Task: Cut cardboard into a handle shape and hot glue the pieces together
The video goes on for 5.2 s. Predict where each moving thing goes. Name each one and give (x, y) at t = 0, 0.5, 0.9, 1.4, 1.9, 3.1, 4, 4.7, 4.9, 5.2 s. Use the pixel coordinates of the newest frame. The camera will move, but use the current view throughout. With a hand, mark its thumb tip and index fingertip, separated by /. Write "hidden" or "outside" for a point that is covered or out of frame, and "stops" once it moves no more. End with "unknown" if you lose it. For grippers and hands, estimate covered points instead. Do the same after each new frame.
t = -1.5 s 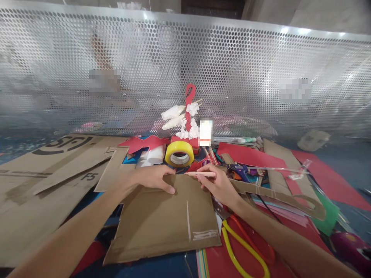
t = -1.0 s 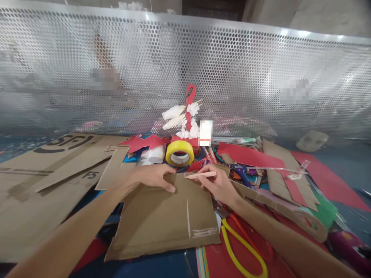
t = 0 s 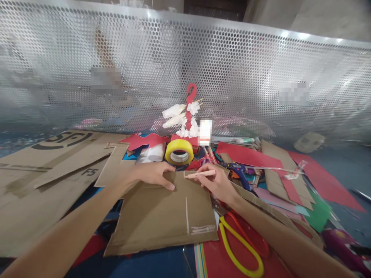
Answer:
stepped cardboard piece with drawn lines: (160, 211) (160, 210) (160, 210) (160, 210) (160, 210) (150, 206) (156, 184) (174, 152) stops
pink pencil: (201, 175) (201, 179) (201, 180) (202, 181) (202, 188) (201, 170) (196, 188) (207, 166) (214, 167) (216, 177)
left hand: (175, 190)/(174, 182) (175, 190)/(175, 180) (175, 190)/(174, 181) (175, 190)/(173, 182) (175, 190)/(173, 182) (169, 183)/(171, 178) (181, 163)/(185, 159) (164, 155)/(163, 152) stops
right hand: (198, 174)/(198, 175) (199, 179)/(199, 180) (200, 181)/(199, 182) (200, 184)/(200, 184) (201, 190)/(200, 191) (199, 187)/(198, 181) (189, 204)/(195, 197) (203, 178)/(202, 171) (210, 171)/(203, 169) (209, 174)/(214, 177)

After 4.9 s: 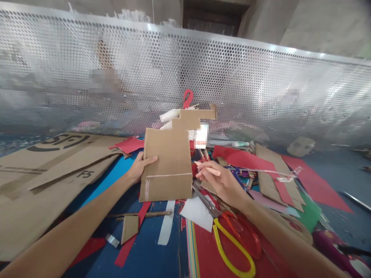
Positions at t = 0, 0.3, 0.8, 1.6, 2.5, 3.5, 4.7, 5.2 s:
pink pencil: (208, 169) (210, 179) (207, 180) (208, 180) (208, 184) (206, 192) (208, 182) (211, 179)
right hand: (204, 173)/(197, 171) (203, 176)/(209, 179) (202, 181)/(201, 179) (203, 181)/(202, 180) (204, 185)/(204, 188) (204, 192)/(204, 194) (203, 181)/(203, 182) (207, 178)/(206, 178)

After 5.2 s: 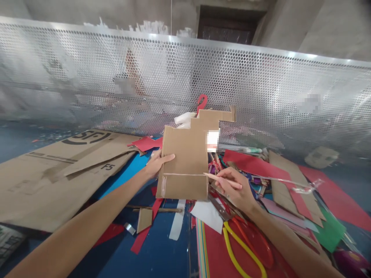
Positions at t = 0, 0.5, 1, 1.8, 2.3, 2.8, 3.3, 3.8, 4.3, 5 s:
stepped cardboard piece with drawn lines: (186, 155) (203, 162) (203, 161) (202, 162) (202, 161) (202, 162) (201, 163) (201, 162) (179, 132) (173, 150)
pink pencil: (223, 181) (203, 191) (200, 189) (201, 197) (201, 201) (199, 207) (200, 205) (200, 209) (201, 206) hidden
left hand: (176, 156)/(176, 152) (193, 164)/(194, 159) (194, 164)/(194, 160) (193, 164)/(194, 160) (193, 164)/(193, 160) (193, 164)/(193, 160) (193, 164)/(193, 160) (192, 164)/(192, 159) (169, 136)/(166, 132) (160, 158)/(158, 152)
right hand: (219, 179)/(218, 180) (200, 194)/(197, 192) (199, 193)/(194, 189) (199, 198)/(196, 198) (199, 205)/(197, 204) (198, 210)/(196, 211) (198, 210)/(195, 210) (200, 214)/(196, 214) (207, 232)/(199, 216) (210, 192)/(207, 193)

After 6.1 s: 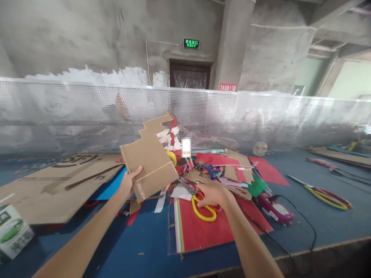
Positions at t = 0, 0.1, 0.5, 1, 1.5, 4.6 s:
stepped cardboard piece with drawn lines: (149, 160) (149, 159) (142, 158) (142, 159) (144, 159) (139, 155)
scissors with yellow and red handles: (201, 202) (200, 201) (198, 184) (191, 184) stops
left hand: (143, 169)/(144, 166) (144, 168)/(144, 165) (137, 166)/(136, 163) (137, 165)/(137, 162) (138, 166)/(139, 163) (134, 164)/(134, 160)
right hand: (199, 207)/(199, 193) (200, 206)/(200, 196) (193, 189)/(196, 184) (184, 187)/(184, 190) (183, 185)/(185, 190) (181, 186)/(183, 184)

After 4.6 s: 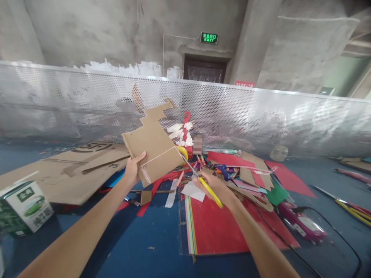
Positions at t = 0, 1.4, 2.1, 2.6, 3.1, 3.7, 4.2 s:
stepped cardboard piece with drawn lines: (152, 147) (162, 153) (156, 151) (149, 147) (152, 147) (154, 146) (154, 149)
scissors with yellow and red handles: (203, 182) (200, 198) (199, 198) (207, 191) (205, 181) stops
left hand: (147, 155)/(147, 151) (154, 157)/(155, 155) (151, 157)/(150, 154) (144, 154)/(144, 150) (147, 154)/(146, 150) stops

